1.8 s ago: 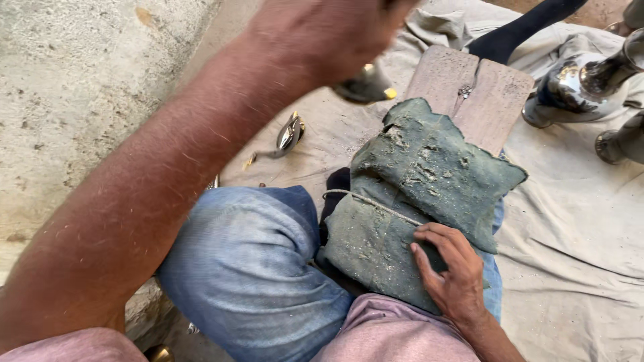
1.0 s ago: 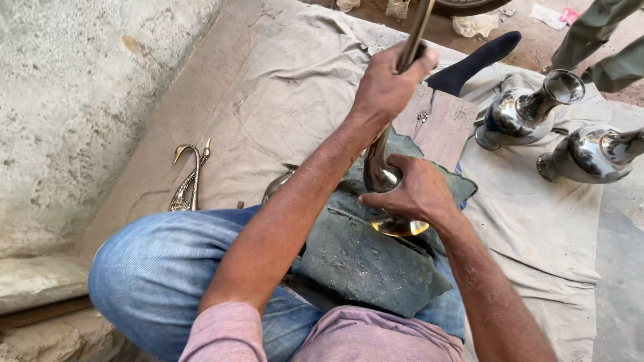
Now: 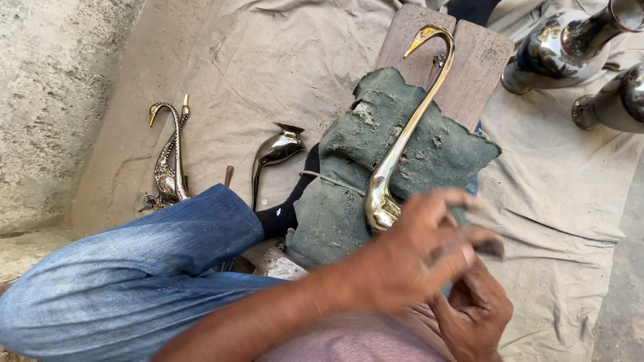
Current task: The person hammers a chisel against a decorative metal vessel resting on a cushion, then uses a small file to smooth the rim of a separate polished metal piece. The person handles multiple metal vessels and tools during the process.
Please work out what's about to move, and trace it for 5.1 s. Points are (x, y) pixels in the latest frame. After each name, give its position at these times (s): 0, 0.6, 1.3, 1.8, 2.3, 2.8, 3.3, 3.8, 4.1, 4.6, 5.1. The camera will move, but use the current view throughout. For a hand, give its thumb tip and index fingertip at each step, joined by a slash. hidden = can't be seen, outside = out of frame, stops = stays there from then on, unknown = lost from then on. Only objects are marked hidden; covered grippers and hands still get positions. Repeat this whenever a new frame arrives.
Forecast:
long-necked polished brass swan figurine: (381, 186) (380, 195) (392, 156) (428, 190) (443, 185) (417, 191) (422, 176) (415, 185) (416, 185) (425, 177) (424, 178)
small dark-handled engraving chisel: (481, 246) (481, 286) (503, 252) (542, 182) (519, 174) (518, 169) (502, 137) (504, 152) (505, 178) (494, 197) (510, 173)
left hand: (465, 251)/(485, 228) (394, 201)/(371, 173) (419, 153)/(389, 139) (429, 217)/(406, 188) (419, 246)/(423, 234) (390, 273)/(395, 262) (416, 262)/(417, 257) (400, 267)/(405, 258) (404, 271)/(409, 255) (437, 228)/(448, 217) (436, 211)/(444, 169)
right hand: (430, 276)/(446, 251) (465, 271)/(475, 260) (477, 251)/(495, 223) (517, 179)/(549, 167) (511, 171)/(523, 158) (479, 166)/(498, 150) (474, 149)/(478, 132) (472, 160)/(480, 146) (474, 178)/(486, 168) (467, 191)/(483, 183) (474, 177)/(484, 164)

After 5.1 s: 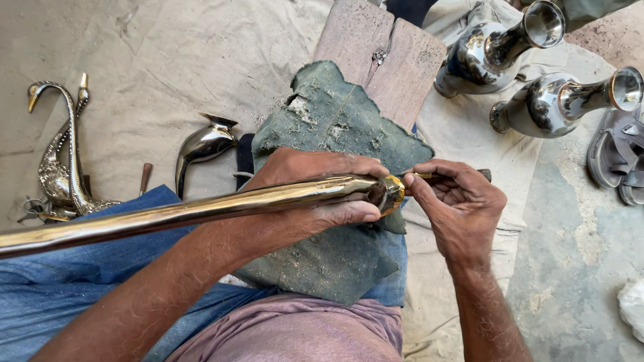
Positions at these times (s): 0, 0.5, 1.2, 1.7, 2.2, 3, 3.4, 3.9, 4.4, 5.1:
long-necked polished brass swan figurine: (362, 187) (365, 193) (368, 180) (352, 153) (315, 126) (333, 130) (332, 125) (330, 126) (323, 122) (320, 118)
small dark-handled engraving chisel: (443, 176) (443, 175) (443, 171) (440, 191) (430, 205) (437, 171) (426, 157) (423, 156) (423, 177) (421, 217)
left hand: (375, 221)/(382, 175) (386, 225)/(392, 185) (390, 208)/(388, 170) (380, 169)/(370, 139) (341, 130)/(330, 125) (360, 140)/(345, 127) (361, 138)/(346, 124) (357, 137)/(342, 123) (346, 126)/(334, 122) (343, 124)/(331, 120)
right hand: (411, 181)/(420, 168) (411, 188)/(414, 173) (409, 182)/(412, 170) (407, 182)/(419, 174) (405, 195)/(416, 190) (411, 177)/(430, 164) (406, 166)/(416, 153) (401, 167)/(406, 155) (405, 182)/(412, 172) (403, 210)/(409, 208)

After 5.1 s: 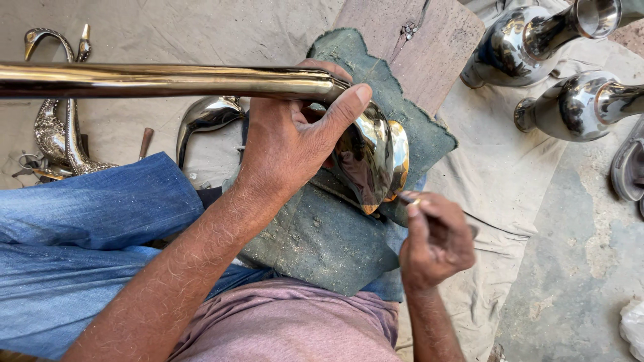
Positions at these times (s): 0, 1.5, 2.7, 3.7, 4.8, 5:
long-necked polished brass swan figurine: (337, 90) (343, 98) (351, 86) (370, 81) (327, 192) (331, 225)
small dark-handled engraving chisel: (435, 212) (440, 176) (419, 223) (438, 217) (443, 208) (429, 192)
left hand: (363, 99)/(349, 95) (372, 106)/(357, 97) (380, 91)/(361, 88) (396, 91)/(372, 85) (296, 192)/(294, 160) (316, 269)/(308, 248)
right hand: (415, 203)/(423, 201) (412, 179)/(423, 168) (396, 211)/(403, 213) (404, 211)/(408, 209) (418, 203)/(433, 193) (412, 191)/(424, 179)

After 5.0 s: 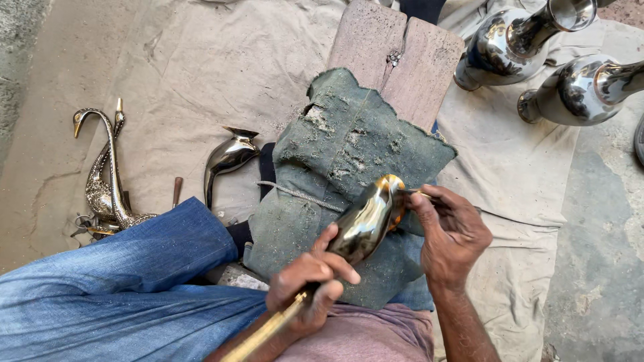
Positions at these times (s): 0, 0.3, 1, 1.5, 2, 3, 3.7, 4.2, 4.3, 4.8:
long-necked polished brass swan figurine: (349, 244) (356, 248) (355, 244) (355, 245) (359, 233) (363, 240) (361, 235) (363, 233) (363, 232) (368, 238)
small dark-handled engraving chisel: (439, 200) (443, 205) (432, 216) (430, 218) (443, 188) (431, 155) (436, 164) (446, 195) stops
left hand: (342, 287)/(332, 268) (362, 295)/(364, 290) (350, 281)/(354, 279) (352, 280)/(357, 278) (366, 280)/(370, 254) (368, 280)/(375, 260) (369, 272)/(372, 255) (371, 273)/(368, 251) (370, 272)/(369, 254) (376, 253)/(371, 226)
right hand: (422, 201)/(432, 189) (422, 202)/(432, 192) (413, 210)/(425, 202) (411, 212)/(420, 206) (423, 194)/(435, 177) (410, 167)/(412, 154) (413, 177)/(416, 165) (420, 196)/(427, 190) (420, 201)/(427, 197) (428, 199)/(438, 191)

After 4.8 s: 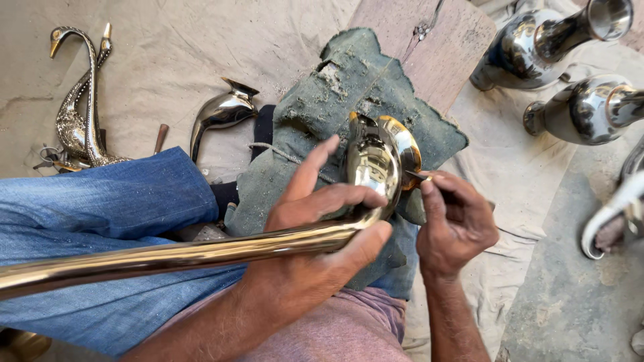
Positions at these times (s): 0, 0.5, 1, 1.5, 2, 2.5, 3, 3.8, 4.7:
long-necked polished brass swan figurine: (368, 211) (419, 190) (427, 181) (431, 182) (437, 156) (440, 134) (436, 121) (422, 91) (404, 83)
small dark-handled engraving chisel: (448, 190) (491, 176) (499, 174) (500, 174) (499, 195) (503, 182) (497, 166) (479, 161) (470, 142)
left hand: (374, 228)/(374, 199) (423, 220)/(437, 176) (429, 222)/(444, 173) (429, 222)/(448, 176) (445, 194)/(451, 149) (450, 170)/(448, 132) (450, 155)/(447, 116) (446, 119)/(424, 102) (429, 103)/(405, 82)
right hand: (428, 187)/(441, 180) (459, 178)/(472, 165) (459, 181)/(465, 166) (458, 182)/(464, 166) (462, 188)/(477, 176) (461, 172)/(477, 161) (457, 160)/(469, 149) (451, 152)/(464, 143) (438, 140)/(450, 129)

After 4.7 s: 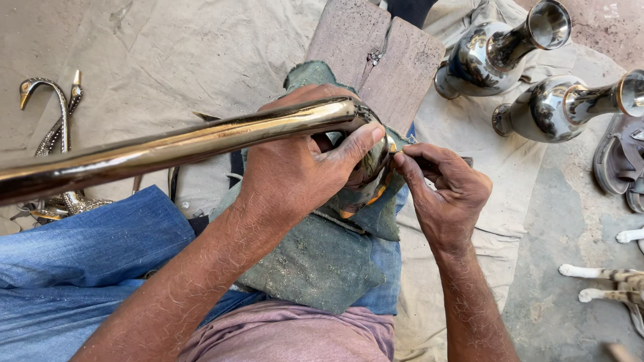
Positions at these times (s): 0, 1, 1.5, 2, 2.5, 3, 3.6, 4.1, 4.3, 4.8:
long-necked polished brass swan figurine: (352, 116) (357, 114) (351, 112) (352, 113) (355, 112) (379, 148) (347, 190) stops
small dark-handled engraving chisel: (430, 159) (429, 169) (427, 160) (424, 156) (427, 161) (436, 196) (444, 165) (439, 144) (442, 151) (439, 177)
left hand: (377, 132)/(354, 114) (382, 132)/(357, 117) (376, 134)/(355, 112) (374, 136)/(352, 110) (380, 135)/(356, 114) (370, 175)/(377, 145) (316, 245)/(317, 238) (307, 243)/(306, 235) (310, 243)/(308, 235) (318, 237)/(310, 230)
right hand: (400, 159)/(409, 148) (399, 168)/(408, 158) (398, 163)/(408, 148) (395, 159)/(402, 149) (398, 163)/(405, 153) (416, 191)/(428, 181) (421, 167)/(432, 154) (414, 150)/(421, 137) (417, 154)/(425, 143) (416, 174)/(426, 167)

